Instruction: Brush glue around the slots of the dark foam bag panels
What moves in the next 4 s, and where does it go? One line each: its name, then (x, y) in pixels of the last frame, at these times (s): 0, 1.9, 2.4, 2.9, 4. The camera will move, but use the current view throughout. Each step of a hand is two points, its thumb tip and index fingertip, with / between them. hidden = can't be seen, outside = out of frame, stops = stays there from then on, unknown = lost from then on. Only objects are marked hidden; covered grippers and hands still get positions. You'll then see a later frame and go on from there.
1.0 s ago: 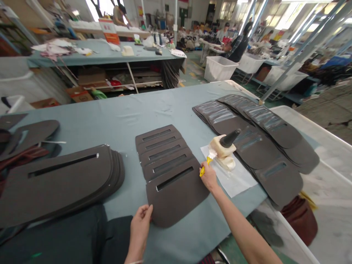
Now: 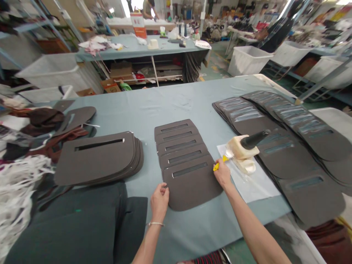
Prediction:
yellow-handled glue brush: (222, 162) (220, 159) (218, 168) (215, 178) (214, 174)
dark slotted foam panel: (191, 186) (185, 168) stops
dark green fabric piece: (69, 224) (69, 224) (132, 212) (187, 201) (189, 204)
left hand: (167, 189)/(166, 185) (118, 201)/(111, 197) unknown
right hand: (216, 166)/(216, 163) (208, 164)/(206, 161) unknown

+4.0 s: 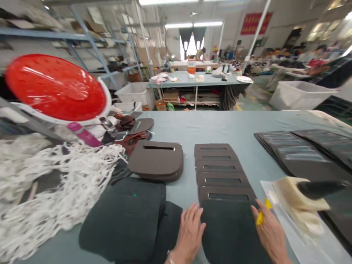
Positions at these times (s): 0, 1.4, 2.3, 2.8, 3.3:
yellow-handled glue brush: (264, 211) (179, 142) (170, 178) (155, 149) (158, 145)
dark green fabric piece: (234, 233) (252, 237) stops
left hand: (199, 224)/(202, 209) (146, 171)/(150, 164) (127, 159)/(133, 157) (141, 163)/(144, 157) (141, 163)/(144, 157)
right hand: (252, 209)/(254, 202) (179, 142)/(180, 145) (166, 173)/(169, 174) (154, 148)/(154, 149) (157, 144)/(156, 145)

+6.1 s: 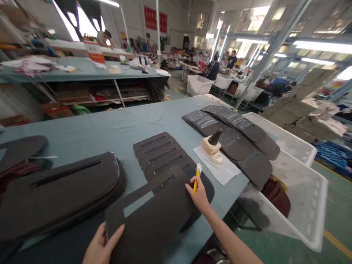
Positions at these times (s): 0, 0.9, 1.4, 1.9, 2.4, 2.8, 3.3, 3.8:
yellow-handled glue brush: (196, 180) (212, 175) (212, 174) (212, 174) (212, 175) (211, 175) (217, 169) (160, 212)
dark slotted foam panel: (154, 219) (186, 199) (188, 198) (187, 199) (186, 200) (186, 199) (190, 191) (190, 191)
dark green fabric piece: (55, 251) (55, 251) (55, 251) (55, 251) (55, 251) (55, 251) (55, 251) outside
left hand: (121, 225)/(118, 219) (169, 202)/(161, 204) (164, 204)/(158, 205) (166, 204)/(159, 203) (164, 204)/(158, 204) (163, 205)/(159, 205) (140, 227)/(130, 226) (136, 236)/(138, 232)
right hand: (188, 185)/(192, 183) (208, 179)/(208, 178) (207, 177)/(208, 177) (207, 177)/(208, 176) (208, 177)/(208, 177) (207, 178)/(208, 177) (208, 175)/(211, 172) (154, 230)/(157, 221)

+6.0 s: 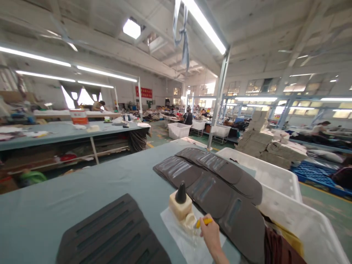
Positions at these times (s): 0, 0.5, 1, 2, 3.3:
yellow-handled glue brush: (203, 222) (150, 255) outside outside hidden

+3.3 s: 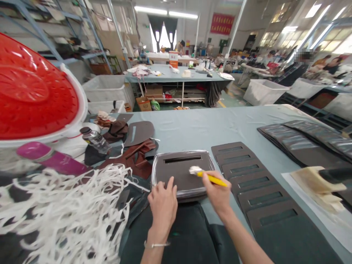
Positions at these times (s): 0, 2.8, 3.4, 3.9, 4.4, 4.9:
yellow-handled glue brush: (209, 177) (216, 167) (311, 232) outside outside outside
dark slotted foam panel: (183, 174) (193, 160) (225, 195) outside outside outside
right hand: (204, 176)/(201, 176) (208, 178)/(209, 173) (310, 236)/(298, 224) outside outside (344, 255)/(344, 255)

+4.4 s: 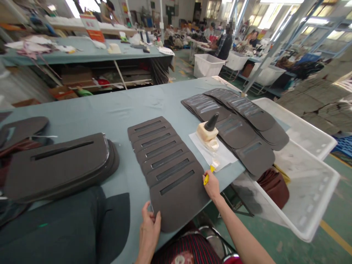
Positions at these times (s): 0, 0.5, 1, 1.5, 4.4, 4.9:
yellow-handled glue brush: (209, 175) (208, 174) (208, 173) (206, 173) hidden (212, 184)
dark slotted foam panel: (180, 199) (171, 203) (177, 202) (179, 203) (178, 193) (178, 193)
dark green fabric piece: (52, 227) (52, 227) (52, 227) (52, 227) hidden (181, 212)

